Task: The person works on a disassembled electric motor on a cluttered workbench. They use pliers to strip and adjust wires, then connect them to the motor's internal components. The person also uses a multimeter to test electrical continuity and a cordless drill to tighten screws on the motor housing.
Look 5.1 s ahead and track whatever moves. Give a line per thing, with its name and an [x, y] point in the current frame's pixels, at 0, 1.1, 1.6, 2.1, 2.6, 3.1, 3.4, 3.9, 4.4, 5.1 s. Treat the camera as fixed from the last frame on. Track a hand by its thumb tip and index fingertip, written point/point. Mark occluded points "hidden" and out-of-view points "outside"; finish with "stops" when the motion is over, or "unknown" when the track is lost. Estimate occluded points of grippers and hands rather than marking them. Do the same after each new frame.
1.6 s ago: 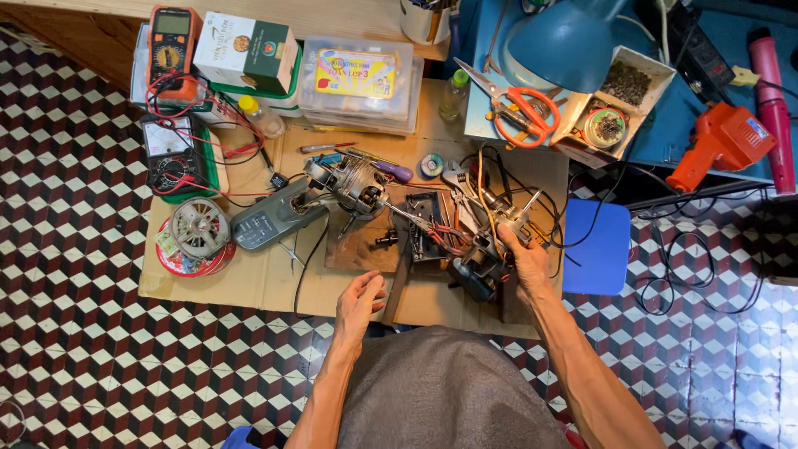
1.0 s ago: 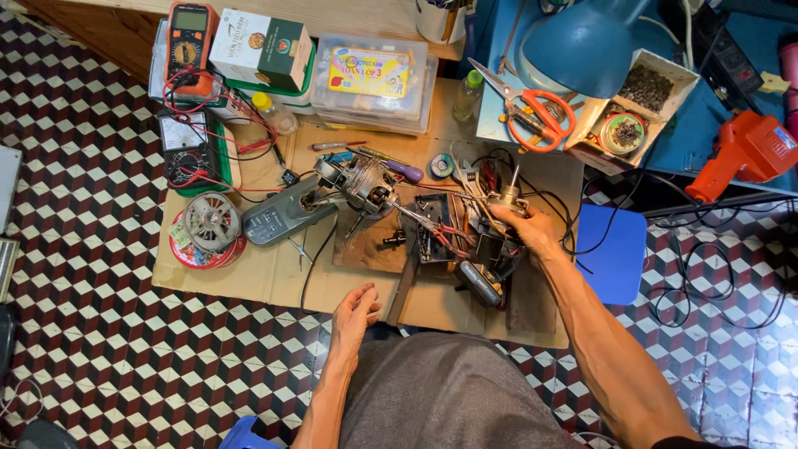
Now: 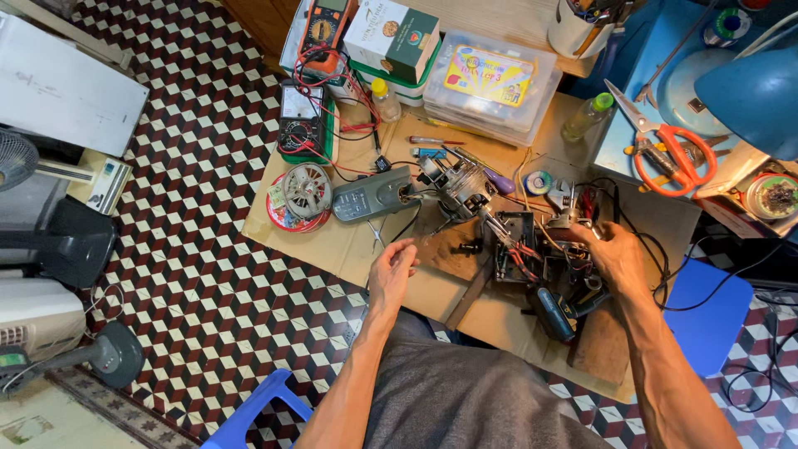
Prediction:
large metal fan motor with gearbox and wires: [461, 188] [455, 179] [484, 189] [477, 213] [465, 209] [463, 206] [461, 202] [469, 200] stops
gray fan control panel housing: [373, 196] [355, 183] [353, 178] [349, 168] [349, 168] [349, 168] [349, 168] [349, 168] [359, 184] [378, 185]
left hand: [410, 248]/[412, 242] [395, 221]/[384, 173] [390, 203]/[375, 161] [411, 216]/[414, 210] [421, 187]/[421, 197] [418, 193]/[424, 195] [424, 196]/[426, 203] [395, 192]/[400, 209] [388, 204]/[389, 172] [377, 213]/[397, 184]
right hand: [574, 228]/[597, 231] [433, 195]/[474, 155] [485, 172]/[495, 179] [495, 181]/[485, 189] [480, 178]/[471, 191] [480, 174]/[474, 181] [511, 186]/[508, 181] [411, 209]/[408, 213] [422, 198]/[419, 199] [430, 195]/[417, 199]

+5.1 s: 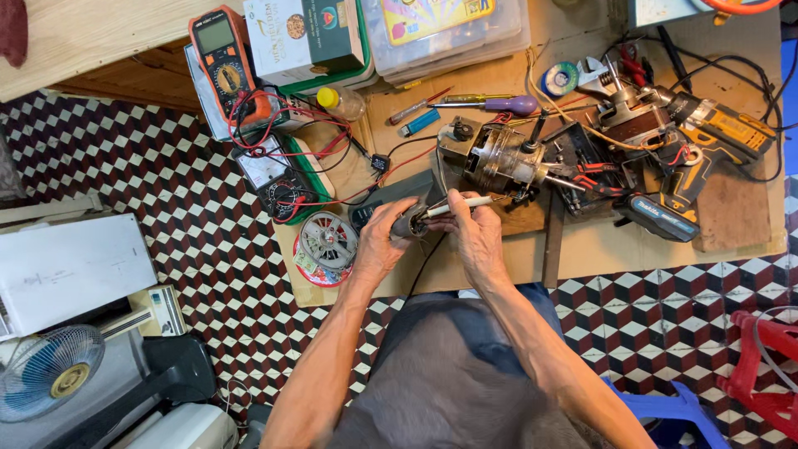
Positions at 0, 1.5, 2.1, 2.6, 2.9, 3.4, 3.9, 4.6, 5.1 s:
large metal fan motor with gearbox and wires: [499, 157] [487, 158] [483, 166] stops
gray fan control panel housing: [393, 208] [387, 211] [380, 221] stops
left hand: [409, 237]/[411, 198] [420, 238]/[417, 198] [449, 244]/[444, 220] [445, 237]/[442, 226] [438, 245]/[431, 223] [470, 221]/[464, 210] [469, 221]/[463, 208] [464, 221]/[464, 208] [434, 206]/[447, 194]
right hand: [456, 194]/[443, 202] [476, 198]/[462, 207] [476, 205]/[456, 213] [503, 186]/[495, 191] [510, 186]/[500, 189] [513, 182]/[502, 188] [517, 181]/[501, 185] [486, 210]/[480, 211] [495, 208]/[487, 205]

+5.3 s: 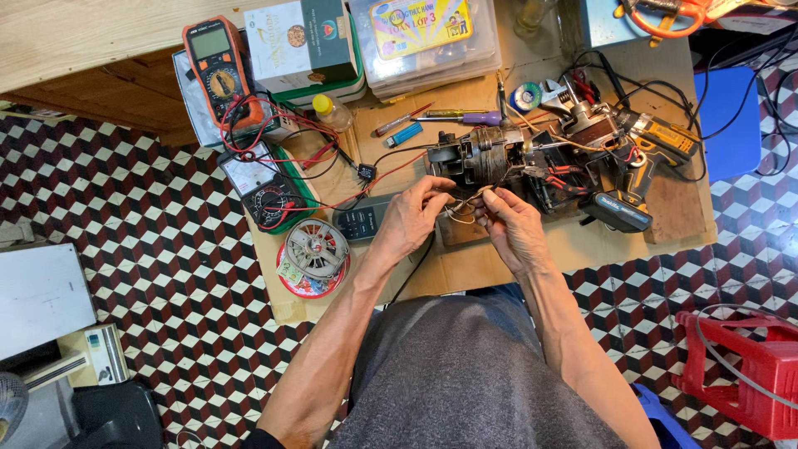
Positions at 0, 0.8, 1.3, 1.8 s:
left hand: [445, 196]/[449, 185] [476, 200]/[475, 190] [475, 197]/[474, 192] [492, 199]/[481, 190]

